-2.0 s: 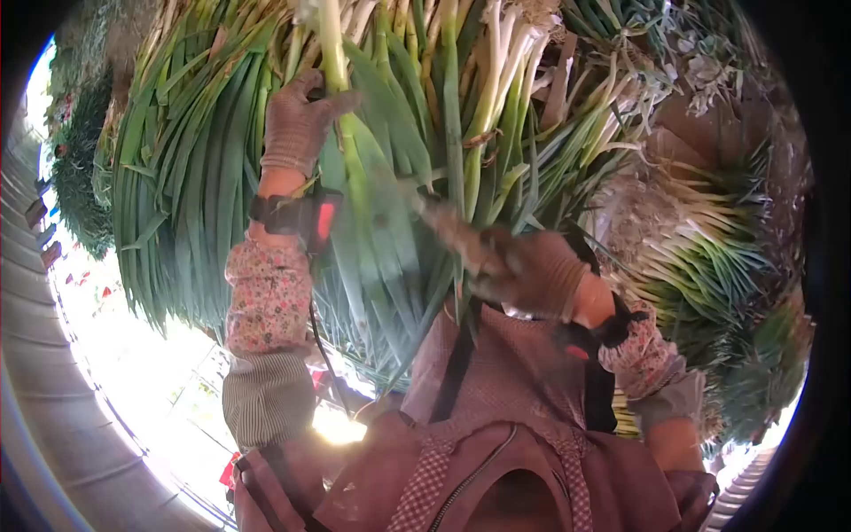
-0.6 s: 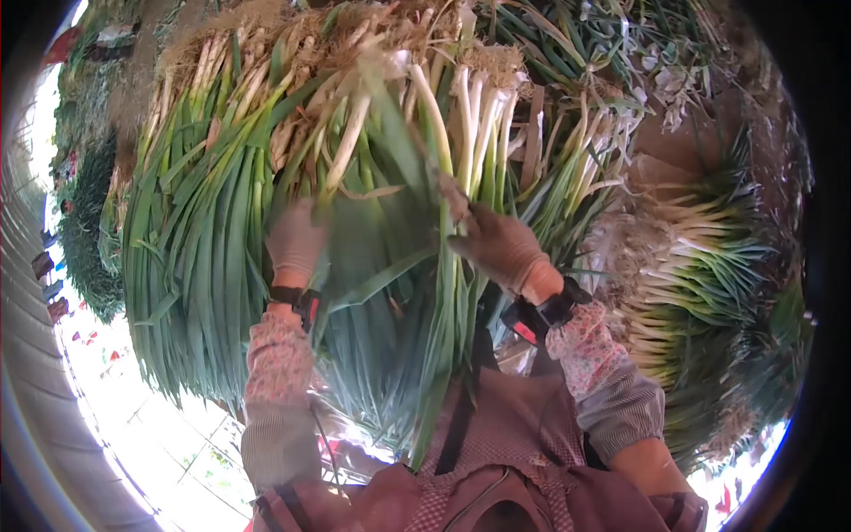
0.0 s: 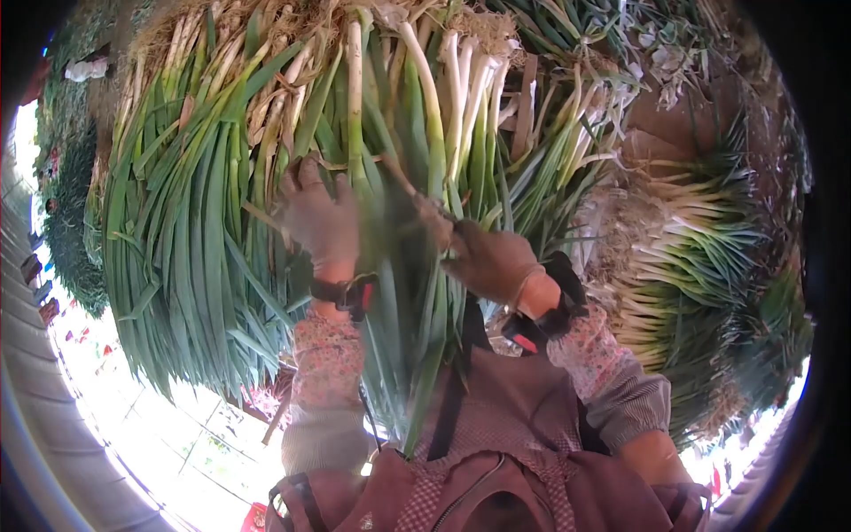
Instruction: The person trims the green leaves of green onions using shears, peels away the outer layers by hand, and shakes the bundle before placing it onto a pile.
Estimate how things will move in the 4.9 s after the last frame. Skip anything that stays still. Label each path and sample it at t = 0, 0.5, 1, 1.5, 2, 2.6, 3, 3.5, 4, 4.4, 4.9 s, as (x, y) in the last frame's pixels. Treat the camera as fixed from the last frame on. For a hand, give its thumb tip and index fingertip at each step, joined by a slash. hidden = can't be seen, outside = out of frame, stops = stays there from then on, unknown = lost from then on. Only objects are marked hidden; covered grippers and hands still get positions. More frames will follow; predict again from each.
metal shears: (428, 213) (406, 207) (409, 174) (415, 95) (425, 140) (403, 193) (362, 185) (365, 197) (397, 216) (401, 201) (418, 185)
green onion: (356, 166) (354, 166) (365, 156) (365, 182) (385, 201) (360, 182) stops
pair of green onions: hidden hidden hidden hidden hidden hidden hidden (219, 146) (316, 183) (318, 140) (353, 144)
green onion: hidden hidden hidden hidden hidden hidden hidden (194, 153) (263, 175) (248, 156) (248, 156)
left hand: (340, 176)/(322, 163) (372, 178)/(349, 167) (384, 182)/(371, 176) (389, 215)/(373, 192) (402, 224)/(393, 203) (228, 127)/(210, 115) (122, 207)/(102, 193) (214, 182)/(184, 158) (335, 276)/(311, 250) (348, 164)/(319, 151) (379, 175)/(353, 169)
right hand: (454, 276)/(453, 253) (428, 245)/(447, 227) (424, 216)/(446, 200) (423, 133)/(435, 125) (453, 197)/(438, 191) (407, 249)/(424, 210) (371, 233)/(383, 193) (375, 247)/(390, 206) (415, 271)/(426, 233) (416, 254)/(431, 216) (428, 234)/(447, 207)

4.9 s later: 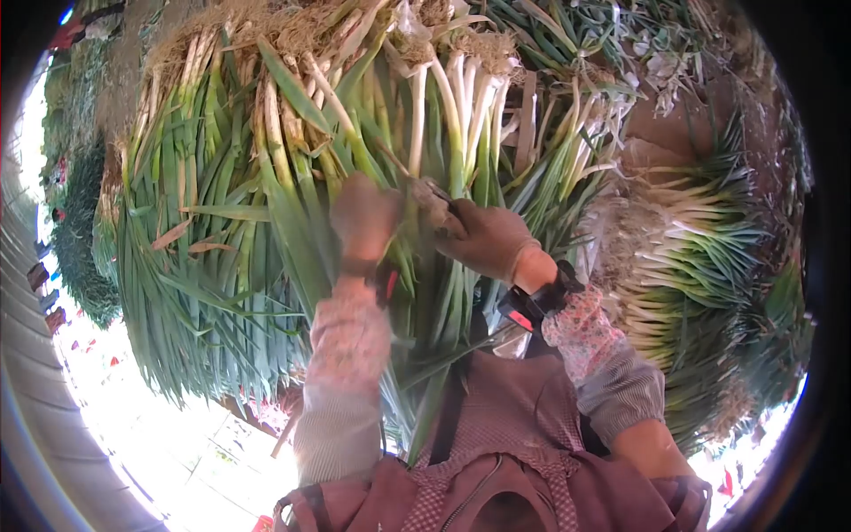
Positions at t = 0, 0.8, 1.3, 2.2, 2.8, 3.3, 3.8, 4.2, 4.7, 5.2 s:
metal shears: (428, 199) (375, 159) (401, 177) (406, 239) (384, 189) (391, 138) (396, 163) (370, 112) (484, 162) (488, 157)
pair of green onions: (366, 162) (336, 191) (342, 197) (337, 200) (330, 173) (340, 165) (350, 184) (356, 181) (439, 206) (436, 197)
left hand: (391, 192)/(366, 186) (389, 235)/(360, 226) (378, 233)/(368, 226) (338, 193)/(340, 198) (372, 182)/(341, 175) (386, 188)/(362, 170) (377, 197)/(384, 185) (394, 197)/(403, 189) (472, 230)/(468, 216) (453, 225)/(445, 210)
right hand: (439, 245)/(456, 219) (395, 194)/(408, 172) (419, 220)/(439, 198) (427, 279)/(439, 250) (402, 218)/(414, 196) (391, 179)/(409, 157) (407, 202)/(427, 182) (383, 151)/(404, 134) (486, 211)/(494, 198) (509, 207)/(499, 202)

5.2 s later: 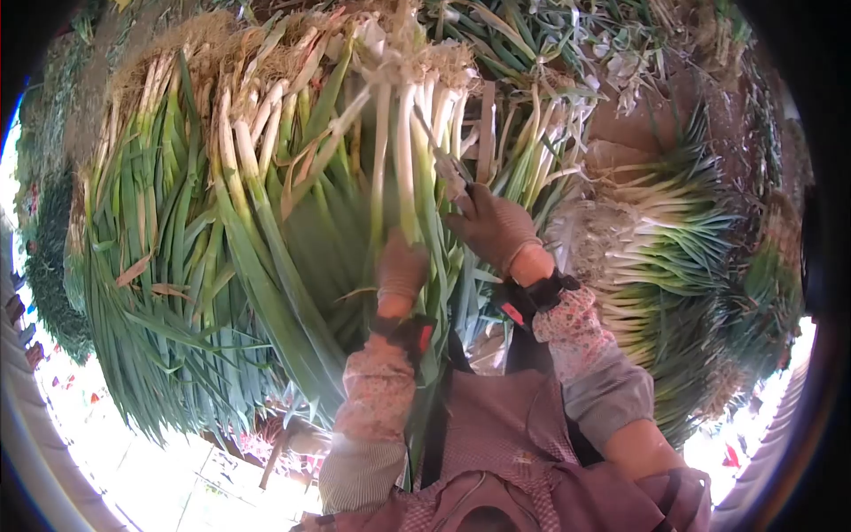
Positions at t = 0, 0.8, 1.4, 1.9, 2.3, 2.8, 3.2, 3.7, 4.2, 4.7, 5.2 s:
metal shears: (448, 173) (394, 213) (404, 273) (364, 245) (348, 151) (347, 164) (407, 166) (405, 147) (364, 226) (384, 275) (352, 252)
pair of green onions: (395, 219) (354, 237) (354, 237) (354, 237) (354, 237) (354, 237) (354, 237) hidden hidden hidden hidden
green onion: (255, 186) (259, 191) (338, 201) (309, 202) (306, 209) (312, 210) (224, 177) (372, 214) (334, 217) stops
green onion: hidden hidden hidden hidden hidden hidden hidden hidden (260, 196) (311, 188) (302, 194)
left hand: (416, 246)/(407, 230) (289, 222)/(266, 212) (344, 221)/(329, 216) (324, 225)/(304, 218) (324, 230)/(307, 224) (321, 231)/(316, 226) (257, 216)/(252, 193) (387, 236)/(368, 225) (257, 228)/(240, 228) (326, 220)/(302, 211) (317, 236)/(298, 221)
right hand: (472, 223)/(462, 218) (407, 264)/(414, 248) (417, 315)/(426, 280) (385, 283)/(404, 258) (355, 180)/(379, 170) (357, 198)/(368, 188) (413, 223)/(405, 210) (414, 190)/(409, 180) (391, 273)/(377, 268) (403, 321)/(415, 284) (379, 300)/(389, 261)

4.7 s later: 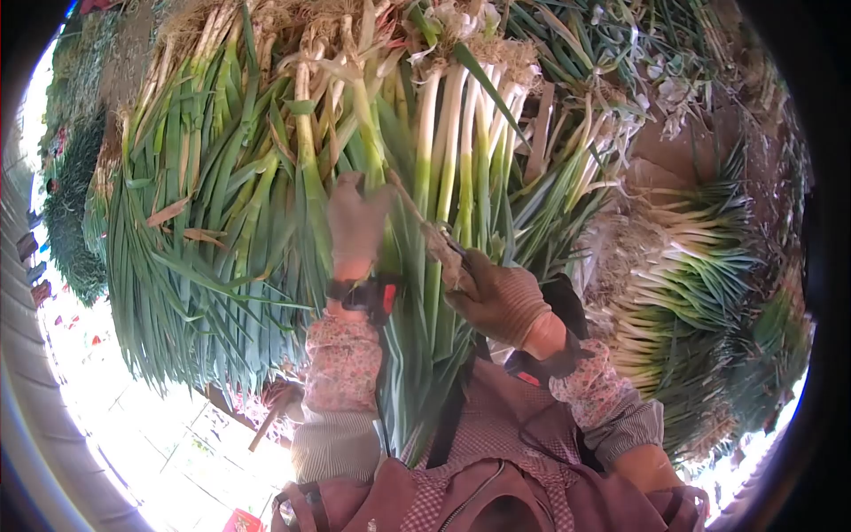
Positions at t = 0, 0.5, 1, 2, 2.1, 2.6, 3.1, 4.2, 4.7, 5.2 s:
metal shears: (440, 249) (413, 221) (401, 173) (393, 138) (380, 106) (420, 169) (488, 127) (422, 214) (398, 81) (455, 136)
green onion: (374, 153) (361, 158) (361, 162) (368, 177) (365, 182) (346, 173) (440, 187) (433, 160) stops
green onion: (310, 173) (310, 173) (310, 173) (310, 173) (310, 173) (310, 173) (310, 173) (363, 142) (360, 153) (387, 167)
left hand: (387, 186)/(361, 174) (372, 202)/(353, 184) (370, 205)/(353, 190) (382, 231)/(362, 207) (382, 234)/(361, 208) (359, 243)/(345, 207) (427, 229)/(415, 205) (393, 194)/(355, 160) (383, 190)/(358, 163) (406, 206)/(370, 168)
right hand: (453, 296)/(469, 262) (433, 272)/(447, 235) (411, 217)/(437, 195) (402, 174)/(424, 149) (396, 143)/(419, 124) (435, 216)/(445, 190) (491, 169)/(483, 165) (434, 257)/(454, 221) (411, 115)/(431, 100) (456, 199)/(463, 171)

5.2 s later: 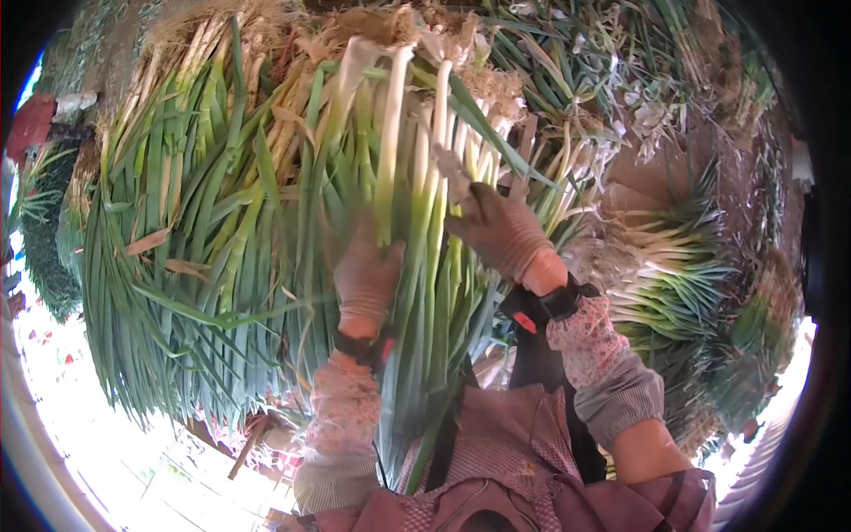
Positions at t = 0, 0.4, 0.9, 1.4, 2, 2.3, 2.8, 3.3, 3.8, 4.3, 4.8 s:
metal shears: (453, 177) (516, 158) (511, 162) (500, 181) (494, 127) (532, 147) (543, 155) (607, 226) (609, 429) (496, 478) hidden
green onion: (384, 206) (437, 209) hidden hidden hidden hidden hidden hidden hidden hidden hidden
bundle of peeled green onions: (443, 219) (443, 219) (463, 216) (464, 225) (460, 210) (467, 208) (475, 212) (456, 217) (445, 204) (439, 200) (451, 208)
left hand: (399, 244)/(362, 205) (455, 277)/(414, 221) (458, 276)/(428, 229) (462, 275)/(438, 231) (462, 274)/(434, 230) (478, 262)/(430, 222) (478, 259)/(425, 219) (466, 258)/(423, 228) (447, 242)/(402, 210) (440, 235)/(401, 211) (453, 244)/(415, 214)
right hand: (454, 241)/(459, 211) (486, 184)/(503, 180) (492, 191)/(504, 180) (488, 208)/(498, 198) (486, 152)/(505, 144) (515, 172)/(527, 166) (521, 183)/(527, 177) (572, 252)/(576, 242) (576, 436)/(587, 428) (487, 486)/(488, 484) (503, 466)/(509, 464)

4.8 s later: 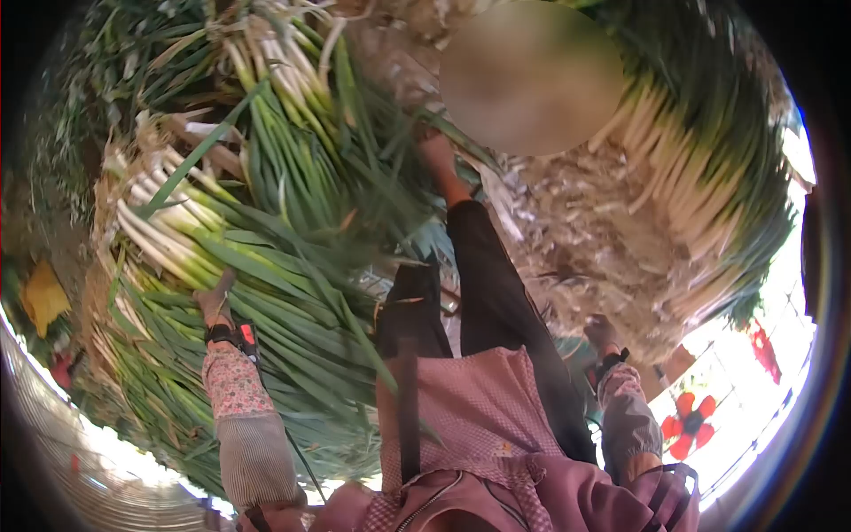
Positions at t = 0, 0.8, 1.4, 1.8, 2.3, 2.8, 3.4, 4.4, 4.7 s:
bundle of peeled green onions: (213, 246) (218, 251) (214, 248) (205, 246) (216, 239) (214, 243) (202, 238) (209, 203) (201, 198)
left hand: (229, 269)/(203, 284) (235, 271)/(215, 284) (230, 269)/(214, 285) (231, 270)/(212, 287) (235, 271)/(213, 289) (237, 274)/(214, 288) (206, 254)/(199, 280) (198, 180)/(208, 213) (197, 178)/(206, 211)
right hand: (585, 325)/(596, 313) (233, 173)/(235, 159) (212, 206)/(219, 205) (185, 198)/(196, 190) (110, 113)/(119, 114) (119, 161)/(129, 156) (194, 182)/(194, 181) (175, 150)/(181, 159) (161, 148)/(169, 137)

